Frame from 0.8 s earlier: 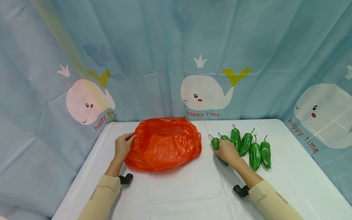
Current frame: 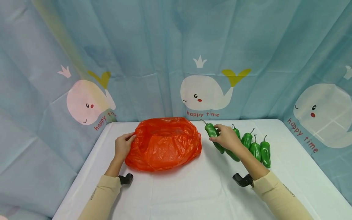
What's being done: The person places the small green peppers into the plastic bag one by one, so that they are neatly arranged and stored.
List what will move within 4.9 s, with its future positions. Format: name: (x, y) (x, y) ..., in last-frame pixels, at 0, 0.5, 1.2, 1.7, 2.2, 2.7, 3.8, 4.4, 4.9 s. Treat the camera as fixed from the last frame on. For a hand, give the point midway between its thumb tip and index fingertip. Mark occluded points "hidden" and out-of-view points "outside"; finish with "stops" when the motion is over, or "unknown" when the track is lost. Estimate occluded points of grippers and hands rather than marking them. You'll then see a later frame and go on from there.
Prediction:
small green pepper: (215, 137) (198, 136) (179, 140) (164, 145) (153, 150) (150, 153) stops
right hand: (209, 133) (191, 133) (170, 138) (156, 145) (147, 148) (146, 149) (175, 139) (207, 137) (219, 143)

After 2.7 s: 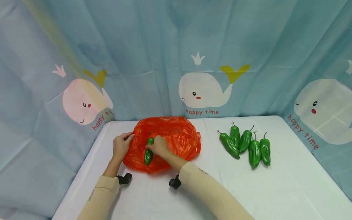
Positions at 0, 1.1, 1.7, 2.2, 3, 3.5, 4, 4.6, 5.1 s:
small green pepper: (229, 145) (229, 145) (228, 144) (227, 143) (227, 144) (225, 142) (221, 137) (207, 133) (196, 130)
right hand: (145, 148) (173, 137) (206, 136) (218, 141) (223, 146) (222, 143) (216, 134) (202, 131) (189, 128)

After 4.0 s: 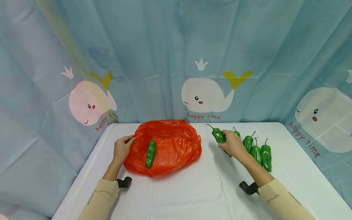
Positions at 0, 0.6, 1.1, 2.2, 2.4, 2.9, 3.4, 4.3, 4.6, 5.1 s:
small green pepper: (222, 141) (209, 137) (197, 133) (170, 142) (168, 145) (162, 151) (157, 154) stops
right hand: (217, 138) (204, 135) (191, 132) (162, 140) (161, 142) (156, 150) (152, 152) (164, 137) (175, 130) (195, 127)

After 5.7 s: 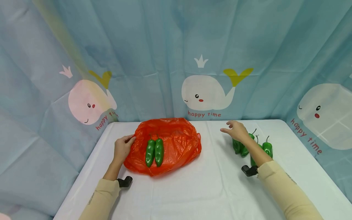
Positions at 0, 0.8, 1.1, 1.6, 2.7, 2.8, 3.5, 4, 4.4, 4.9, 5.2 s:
small green pepper: (237, 141) (236, 141) (235, 141) (235, 142) (226, 131) (224, 128) (201, 123) (187, 126) (176, 134) (168, 146) (169, 149)
right hand: (221, 127) (234, 138) (232, 139) (231, 139) (222, 125) (220, 123) (196, 118) (182, 121) (170, 129) (161, 142) (163, 147)

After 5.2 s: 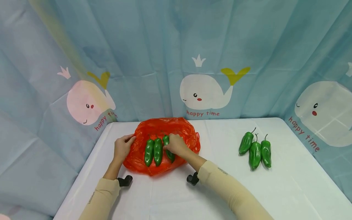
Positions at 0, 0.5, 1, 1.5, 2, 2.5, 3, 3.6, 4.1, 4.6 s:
small green pepper: (246, 143) (246, 143) (246, 143) (246, 143) (246, 143) (245, 143) (243, 144) (239, 144) (234, 140) (226, 136)
right hand: (162, 146) (166, 139) (190, 128) (216, 126) (234, 129) (244, 138) (240, 144) (237, 143) (233, 138) (224, 133)

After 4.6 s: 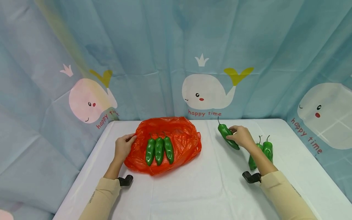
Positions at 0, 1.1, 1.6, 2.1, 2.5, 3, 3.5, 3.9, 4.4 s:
small green pepper: (228, 136) (219, 127) (210, 125) (198, 123) (189, 124) (182, 126) (175, 133) (174, 141) (177, 146)
right hand: (225, 134) (217, 124) (207, 122) (195, 119) (186, 121) (178, 124) (170, 131) (170, 140) (173, 145)

